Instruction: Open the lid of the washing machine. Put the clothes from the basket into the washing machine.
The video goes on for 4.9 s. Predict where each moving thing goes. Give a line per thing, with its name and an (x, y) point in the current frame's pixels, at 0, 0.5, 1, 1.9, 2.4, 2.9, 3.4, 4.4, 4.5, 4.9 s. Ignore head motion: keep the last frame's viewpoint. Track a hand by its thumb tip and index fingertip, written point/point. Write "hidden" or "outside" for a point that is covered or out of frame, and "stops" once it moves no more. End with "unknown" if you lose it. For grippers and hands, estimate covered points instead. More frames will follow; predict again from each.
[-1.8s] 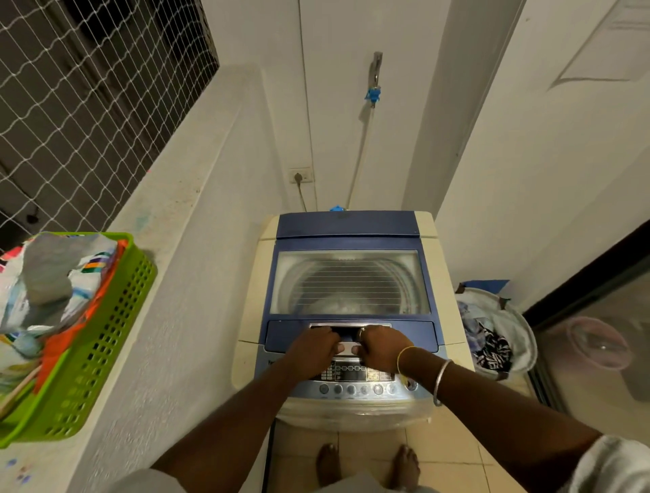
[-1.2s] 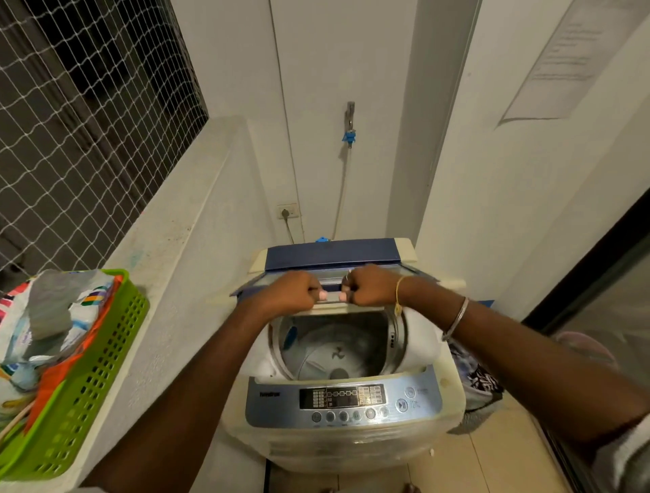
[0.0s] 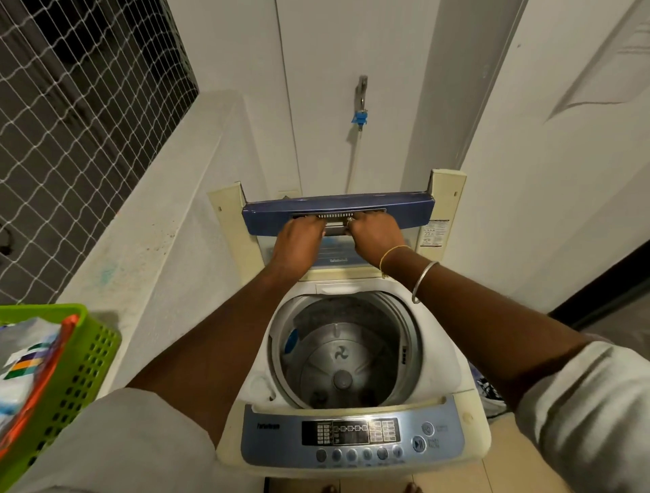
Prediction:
blue plaid shirt: (475, 358) (475, 358) (475, 358) (475, 358) (475, 358) (475, 358) (475, 358) (449, 350) (456, 342) (465, 300)
left hand: (322, 234)/(320, 223) (317, 249)/(325, 224) (319, 290)/(316, 272) (371, 361)/(359, 332) (488, 367)/(473, 333) (517, 334)/(506, 311) (496, 320)/(480, 317) (470, 356)/(453, 336) (486, 357)/(456, 325) (492, 295)/(484, 287)
right hand: (357, 238)/(355, 227) (359, 250)/(351, 228) (350, 291)/(349, 270) (386, 366)/(387, 332) (503, 372)/(497, 338) (534, 334)/(530, 312) (500, 336)/(490, 326) (465, 337)/(466, 340) (475, 324)/(475, 323) (522, 265)/(515, 256)

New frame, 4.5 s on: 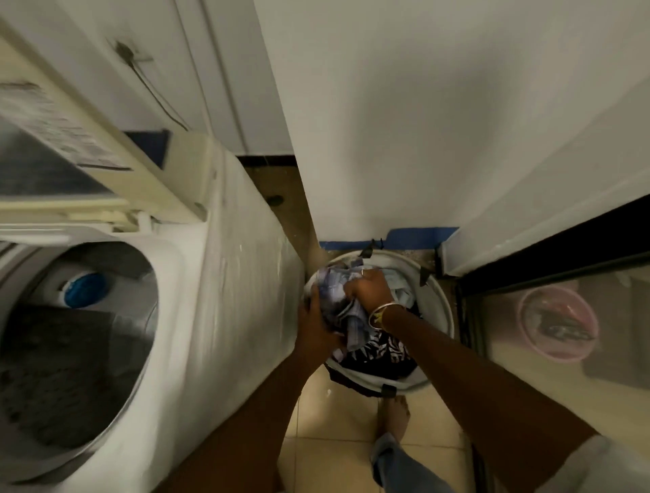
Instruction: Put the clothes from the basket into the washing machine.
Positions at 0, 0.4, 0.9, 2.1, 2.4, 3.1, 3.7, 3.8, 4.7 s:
blue plaid shirt: (340, 300) (324, 261) (41, 230) (100, 358) stops
black and white patterned garment: (384, 348) (384, 348) (384, 348) (384, 348) (384, 348) (384, 348) (349, 307) (345, 303) (157, 232)
left hand: (345, 342)/(322, 287) (306, 277)/(300, 256) outside (56, 327)/(72, 320) (285, 277)/(291, 272) (348, 299)/(353, 302) (350, 316)/(334, 293) (360, 318)/(334, 284) outside
right hand: (346, 290)/(347, 287) (340, 226)/(351, 195) (79, 416)/(146, 364) (92, 280)/(95, 261) (305, 261)/(303, 251) (363, 319)/(374, 307) (350, 298)/(350, 306) (344, 290)/(341, 298) (125, 299)/(85, 332)

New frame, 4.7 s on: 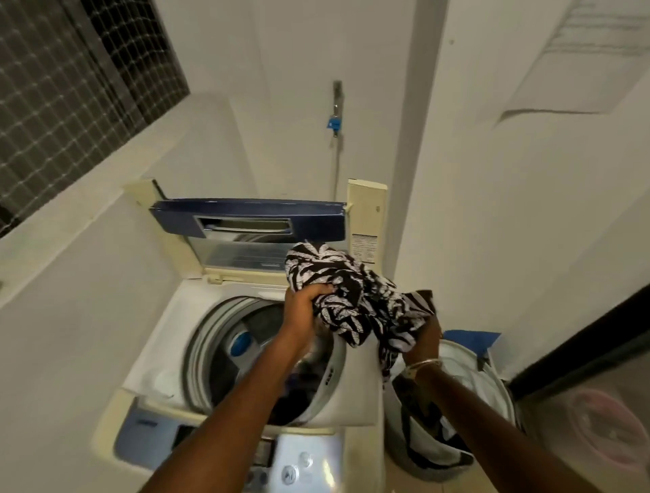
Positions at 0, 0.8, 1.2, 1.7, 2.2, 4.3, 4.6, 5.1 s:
black and white patterned garment: (350, 295) (275, 358) stops
light grey and blue clothes: (455, 372) (455, 372) (455, 372) (455, 372) (439, 396) (277, 363) (269, 381) (269, 381)
left hand: (327, 293)/(325, 280) (259, 329)/(258, 326) (405, 304)/(408, 305) (449, 345)/(451, 345) (428, 370)/(426, 368) (235, 337)/(238, 342) (307, 310)/(311, 311) (447, 319)/(449, 319)
right hand: (386, 308)/(378, 316) (308, 326)/(314, 318) (410, 312)/(410, 309) (474, 360)/(473, 360) (453, 400)/(456, 370) (283, 341)/(289, 321) (330, 315)/(327, 308) (459, 329)/(459, 327)

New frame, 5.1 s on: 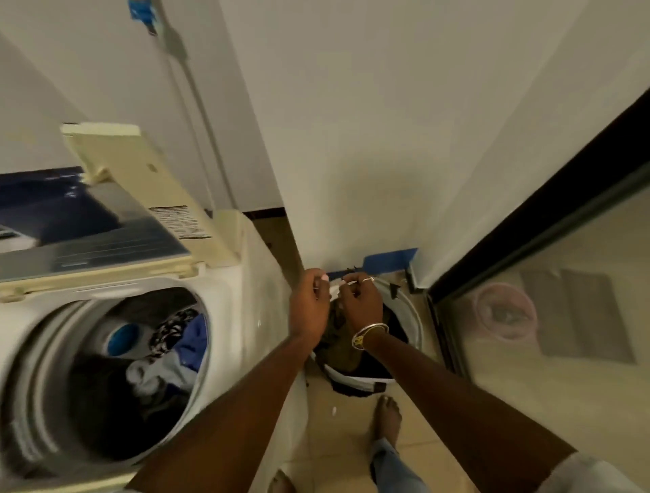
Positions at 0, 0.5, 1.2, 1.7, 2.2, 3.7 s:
olive green garment: (340, 348) (340, 348) (347, 327) (325, 310) (99, 308) (149, 346)
left hand: (326, 277)/(328, 276) (339, 322)/(334, 318) (337, 310)/(338, 317) (306, 270)/(311, 281) outside (347, 285)/(346, 286)
right hand: (342, 284)/(342, 281) (358, 318)/(363, 313) (353, 310)/(355, 316) (339, 287)/(329, 283) (20, 328)/outside (358, 288)/(359, 286)

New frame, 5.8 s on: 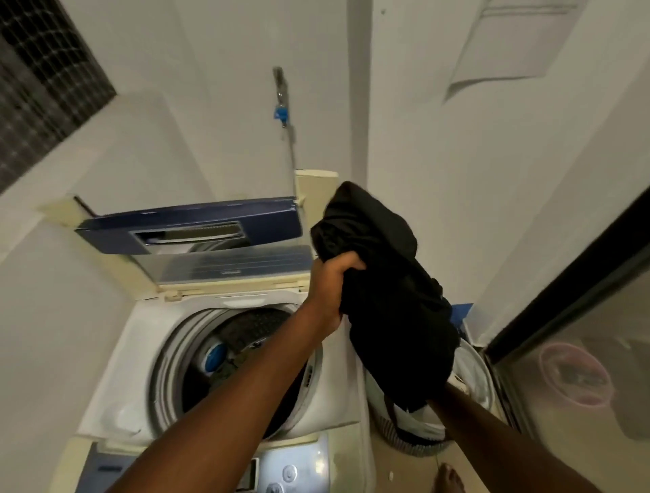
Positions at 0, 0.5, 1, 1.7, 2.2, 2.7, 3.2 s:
black garment: (391, 300) (261, 336) (270, 360) (266, 387) (234, 389) (234, 389) hidden
left hand: (362, 268)/(365, 263) (192, 322)/(202, 322) (208, 367)/(209, 360) (233, 365)/(244, 358) (257, 326)/(258, 322) (417, 291)/(416, 290) (409, 362)/(406, 358)

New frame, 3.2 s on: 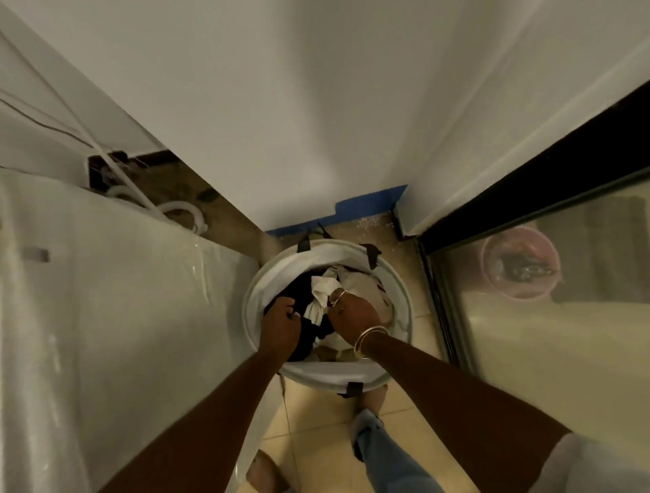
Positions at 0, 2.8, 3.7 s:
black garment: (300, 315) outside outside
left hand: (294, 314)/(293, 304) outside outside
right hand: (330, 308)/(330, 301) outside outside

